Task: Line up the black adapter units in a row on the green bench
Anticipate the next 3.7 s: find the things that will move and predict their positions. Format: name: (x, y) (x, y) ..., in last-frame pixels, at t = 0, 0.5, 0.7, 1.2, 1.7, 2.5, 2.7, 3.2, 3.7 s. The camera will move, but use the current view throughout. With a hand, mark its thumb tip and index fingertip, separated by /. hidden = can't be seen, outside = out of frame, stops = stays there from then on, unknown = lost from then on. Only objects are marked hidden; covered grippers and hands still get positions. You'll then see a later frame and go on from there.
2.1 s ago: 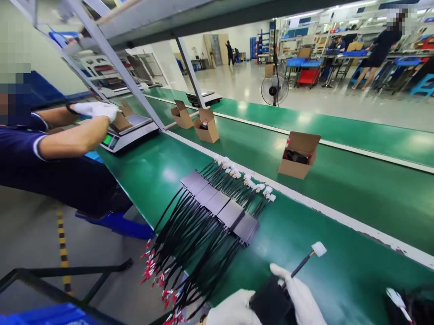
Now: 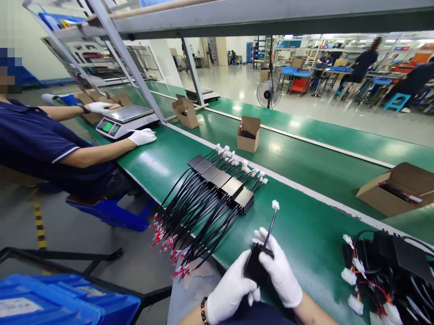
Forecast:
black adapter unit with cables: (258, 265) (253, 262) (254, 262) (257, 262) (258, 259) (262, 256) (264, 254) (257, 239) (245, 195)
left hand: (256, 289)/(261, 257) (246, 289)/(253, 263) (247, 288)/(254, 262) (251, 290)/(261, 256) (258, 279)/(260, 242) (258, 295)/(267, 246) (255, 292)/(266, 245) (242, 266)/(252, 255) (225, 223)/(229, 217)
right hand: (259, 255)/(260, 233) (255, 260)/(256, 239) (252, 274)/(255, 240) (272, 237)/(255, 239) (270, 233)/(256, 231) (266, 227)/(264, 240) (266, 227)/(264, 240) (266, 209)/(263, 221) (254, 174)/(252, 184)

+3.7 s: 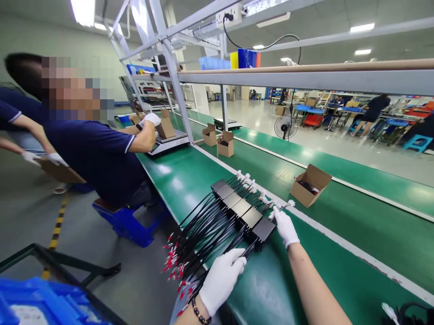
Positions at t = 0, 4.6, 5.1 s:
right hand: (274, 208)/(271, 218) (238, 298)/(241, 269) outside/(314, 311)

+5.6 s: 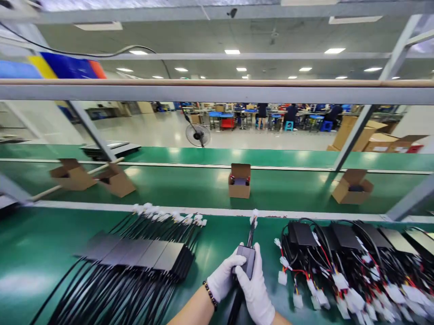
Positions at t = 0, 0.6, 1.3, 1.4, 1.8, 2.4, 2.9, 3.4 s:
black adapter unit with cables: (245, 260) (247, 260) (207, 282) (199, 288) (194, 286) (196, 278) (203, 288) (204, 285)
right hand: (241, 266)/(257, 246) (235, 282)/(257, 243) (203, 298)/(217, 257) (231, 252)/(224, 243) (201, 250)/(208, 263) (190, 273)/(201, 252) (217, 239)/(203, 244) (216, 237)/(203, 247)

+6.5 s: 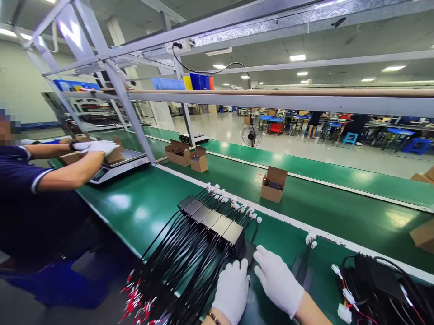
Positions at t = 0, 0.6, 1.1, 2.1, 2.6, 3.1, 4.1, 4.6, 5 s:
black adapter unit with cables: (302, 273) (307, 278) (271, 258) (261, 279) (259, 275) (258, 276) (258, 271) (259, 270) (261, 267)
left hand: (245, 276)/(248, 260) (312, 291)/(298, 256) (268, 245)/(287, 265) (248, 258)/(274, 295) (246, 257)/(271, 292) (246, 259)/(266, 284) (245, 261)/(260, 274) (252, 272)/(258, 263) unknown
right hand: (261, 267)/(256, 258) (306, 263)/(302, 253) (314, 250)/(299, 247) (271, 253)/(261, 251) (268, 251)/(260, 252) (268, 254)/(261, 252) (263, 272)/(267, 243) (256, 285)/(262, 243) (252, 273)/(262, 243)

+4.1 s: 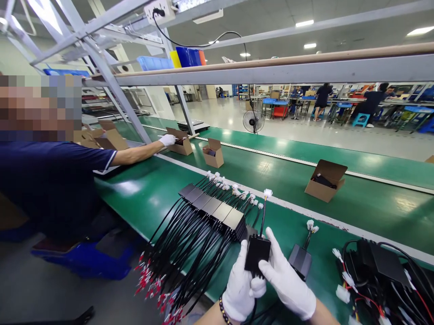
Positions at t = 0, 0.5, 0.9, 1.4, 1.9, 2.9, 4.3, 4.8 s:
left hand: (244, 246)/(259, 258) (251, 256)/(257, 248) unknown
right hand: (261, 257)/(266, 229) (253, 269)/(261, 229) (250, 258)/(261, 230) (259, 240)/(257, 231) (270, 248)/(265, 232) (284, 231)/(269, 242) (281, 232)/(275, 232) (294, 229)/(286, 225)

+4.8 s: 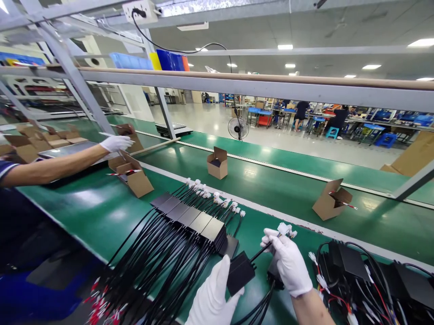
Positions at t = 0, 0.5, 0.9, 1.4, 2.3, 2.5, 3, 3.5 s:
black adapter unit with cables: (239, 273) (232, 269) (228, 245) stops
black adapter unit with cables: (275, 268) hidden hidden hidden (271, 266) (256, 254) (226, 275) (228, 277)
left hand: (232, 287)/(225, 256) (218, 259)/(240, 282) (213, 278)/(218, 275) (212, 280)/(217, 270) (267, 274)/(270, 262) (252, 265)/(246, 268) (229, 313)/(245, 290) (229, 310)/(232, 310)
right hand: (272, 235)/(265, 232) (242, 239)/(243, 249) (231, 227)/(235, 230) (231, 230)/(235, 231) (283, 237)/(278, 230) (283, 238)/(280, 230) (241, 248)/(229, 249) (236, 255)/(229, 256)

